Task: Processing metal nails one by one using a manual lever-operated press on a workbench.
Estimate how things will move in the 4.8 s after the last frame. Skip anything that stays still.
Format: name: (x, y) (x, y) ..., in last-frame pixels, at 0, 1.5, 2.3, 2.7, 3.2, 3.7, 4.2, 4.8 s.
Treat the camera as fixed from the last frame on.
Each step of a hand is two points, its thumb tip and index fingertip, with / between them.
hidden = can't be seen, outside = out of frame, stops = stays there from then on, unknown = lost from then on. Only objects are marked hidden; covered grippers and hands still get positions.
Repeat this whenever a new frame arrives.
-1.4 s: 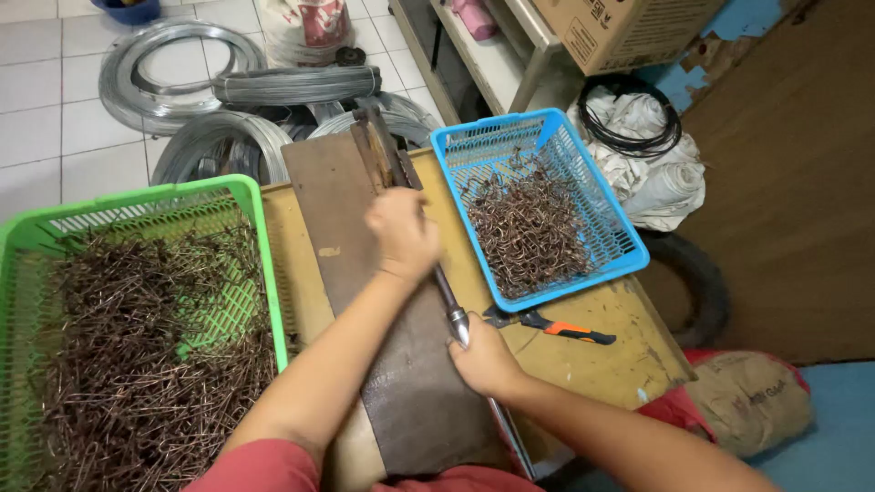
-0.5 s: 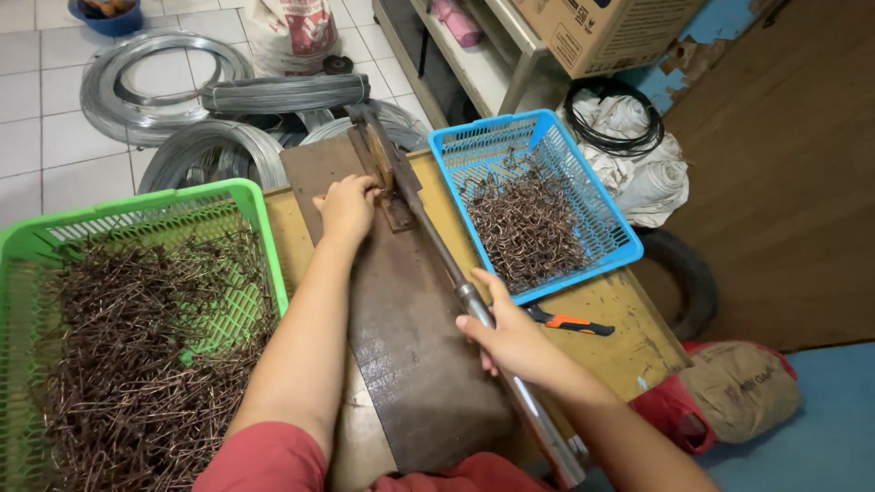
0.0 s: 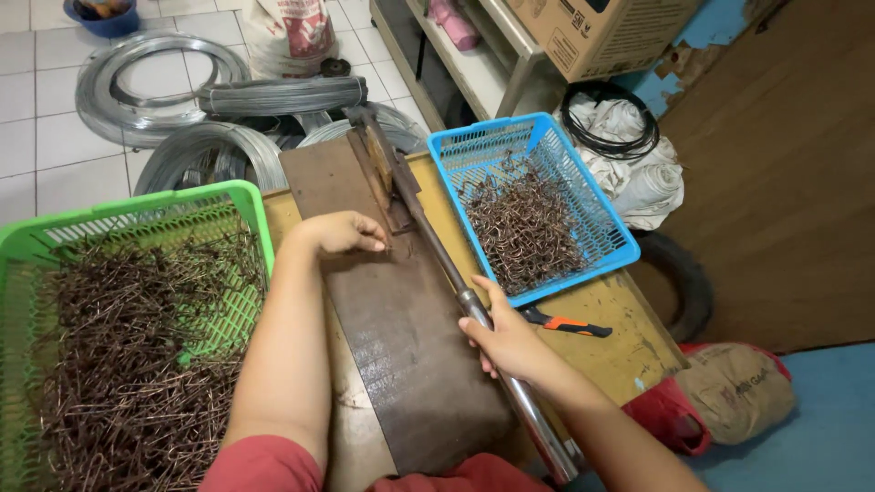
steel press lever with chrome handle: (468, 297) (455, 318) (459, 309) stops
bent copper-colored nail: hidden hidden hidden hidden (242, 278) (223, 267) (236, 271) (223, 261)
left hand: (384, 245)/(391, 244) (351, 204)/(351, 194) (265, 331)/(267, 318) (273, 335)/(251, 311) (242, 286)/(242, 279) (210, 251)/(231, 266) (237, 280)/(232, 258) (226, 265)/(224, 254)
right hand: (464, 324)/(474, 279) (439, 348)/(443, 291) (452, 334)/(454, 283) stops

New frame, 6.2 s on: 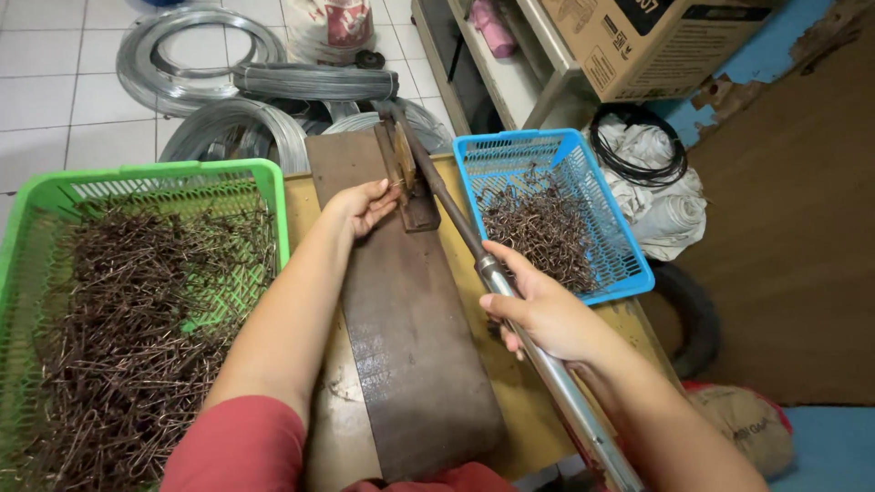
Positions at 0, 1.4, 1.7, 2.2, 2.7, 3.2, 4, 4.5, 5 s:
steel press lever with chrome handle: (488, 267) (478, 306) (476, 307) (475, 306) (474, 308) (468, 317) stops
left hand: (390, 178)/(392, 179) (404, 181)/(402, 184) (405, 180)/(404, 183) (512, 231)/(513, 192) (525, 280)/(527, 247) (514, 284)/(526, 248) (515, 284)/(530, 240) (460, 234)/(461, 207) (392, 191)/(393, 183)
right hand: (486, 306)/(483, 246) (470, 337)/(478, 283) (468, 338)/(476, 285) (468, 337)/(474, 289) (455, 341)/(470, 322) (469, 347)/(469, 339) (470, 348)/(469, 336) (460, 338)/(470, 328) (458, 340)/(469, 330)

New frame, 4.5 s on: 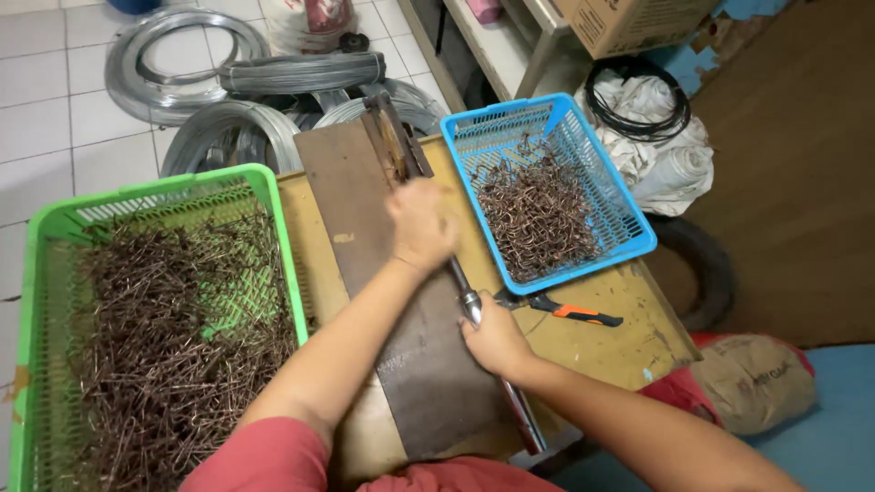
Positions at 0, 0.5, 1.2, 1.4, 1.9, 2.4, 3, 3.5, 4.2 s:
steel press lever with chrome handle: (469, 298) (469, 301) (467, 301) (466, 301) (473, 261) (463, 301) stops
bent copper-colored nail: (391, 160) (390, 170) (380, 173) (381, 171) (392, 193) (379, 166) (411, 270) hidden hidden
left hand: (452, 215)/(450, 187) (380, 179)/(380, 170) (377, 177)/(377, 172) (379, 176)/(380, 171) (386, 194)/(388, 192) (369, 177)/(367, 170) (395, 261)/(400, 252) (415, 191)/(436, 172) (258, 296)/(202, 269)
right hand: (463, 320)/(473, 308) (460, 322)/(471, 310) (453, 328)/(469, 297) (454, 329)/(470, 286) (466, 290)/(480, 237) (456, 321)/(463, 282) stops

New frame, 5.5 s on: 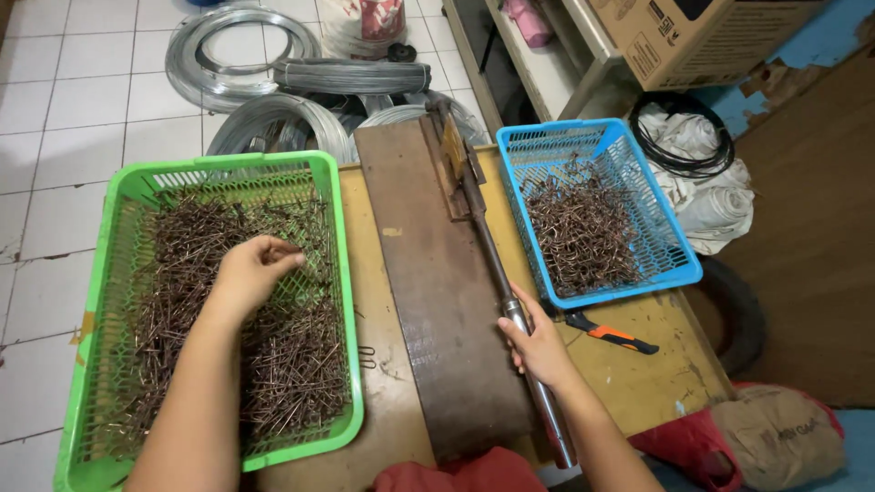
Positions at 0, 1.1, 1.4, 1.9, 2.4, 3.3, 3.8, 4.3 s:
steel press lever with chrome handle: (511, 306) (523, 294) (532, 268) (518, 291) (517, 299) stops
bent copper-colored nail: (302, 254) (401, 198) (427, 185) (443, 174) (437, 179) (448, 178) (456, 174) (456, 174)
left hand: (303, 261)/(295, 248) (398, 208)/(396, 204) (421, 187)/(418, 186) (438, 175)/(440, 172) (429, 166)/(429, 165) (437, 179)/(439, 180) (543, 241)/(554, 217) (546, 266)/(563, 234)
right hand: (501, 321)/(511, 284) (515, 315)/(530, 274) (524, 300)/(535, 242) (509, 321)/(525, 265) (510, 326)/(523, 278) (504, 325)/(514, 279) (503, 323)/(511, 279) (493, 321)/(510, 325)

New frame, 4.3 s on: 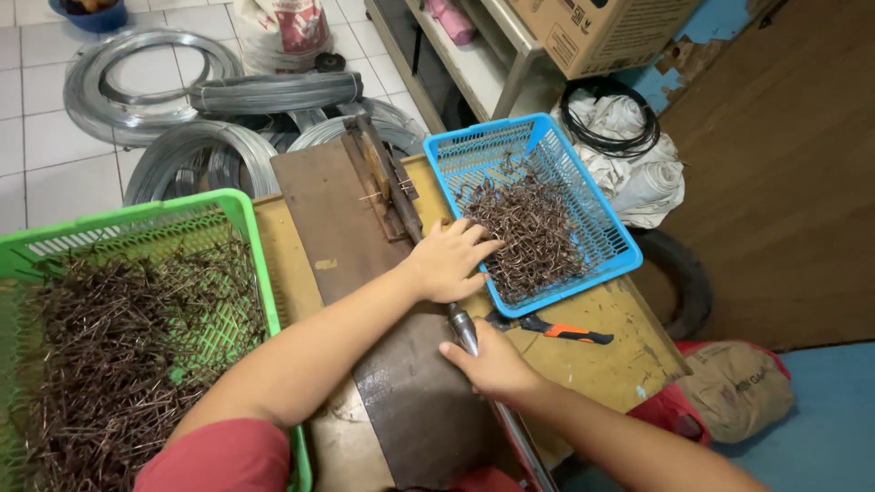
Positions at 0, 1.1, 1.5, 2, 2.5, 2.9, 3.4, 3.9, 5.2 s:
bent copper-colored nail: (375, 195) (375, 195) (375, 195) (376, 194) (374, 195) (376, 202) (380, 196) (394, 214) hidden
left hand: (488, 278)/(500, 242) (495, 284)/(510, 237) (496, 271)/(497, 227) (370, 196)/(374, 190) (366, 197)/(366, 196) (366, 202)/(373, 201) (374, 198)/(375, 195) (389, 188)/(382, 191) (323, 166)/(345, 172)
right hand: (442, 345)/(460, 345) (465, 351)/(461, 342) (464, 351)/(461, 343) (454, 348)/(465, 348) (451, 350)/(461, 348) (452, 349)/(460, 313) (451, 348)/(467, 312) (450, 344)/(459, 318) (445, 345)/(454, 325)

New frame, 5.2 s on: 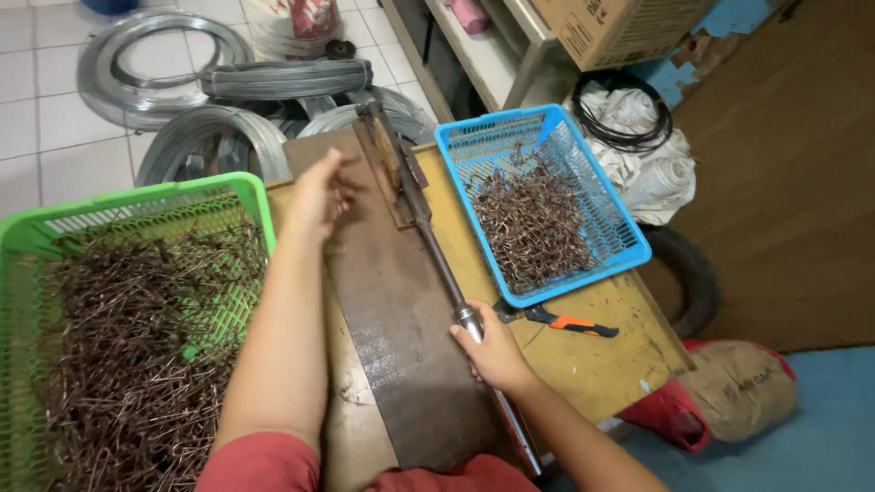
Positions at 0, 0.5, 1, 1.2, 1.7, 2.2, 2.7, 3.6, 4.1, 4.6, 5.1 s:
bent copper-colored nail: hidden hidden hidden hidden hidden hidden hidden hidden hidden (212, 259) (237, 273)
left hand: (338, 149)/(359, 156) (247, 267)/(223, 228) (279, 328)/(249, 320) (272, 328)/(252, 333) (260, 317)/(242, 325) (249, 311)/(235, 327) (255, 297)/(238, 280) (244, 300)/(231, 279) (252, 309)/(241, 302) (221, 265)/(189, 249) (224, 280)/(226, 272)

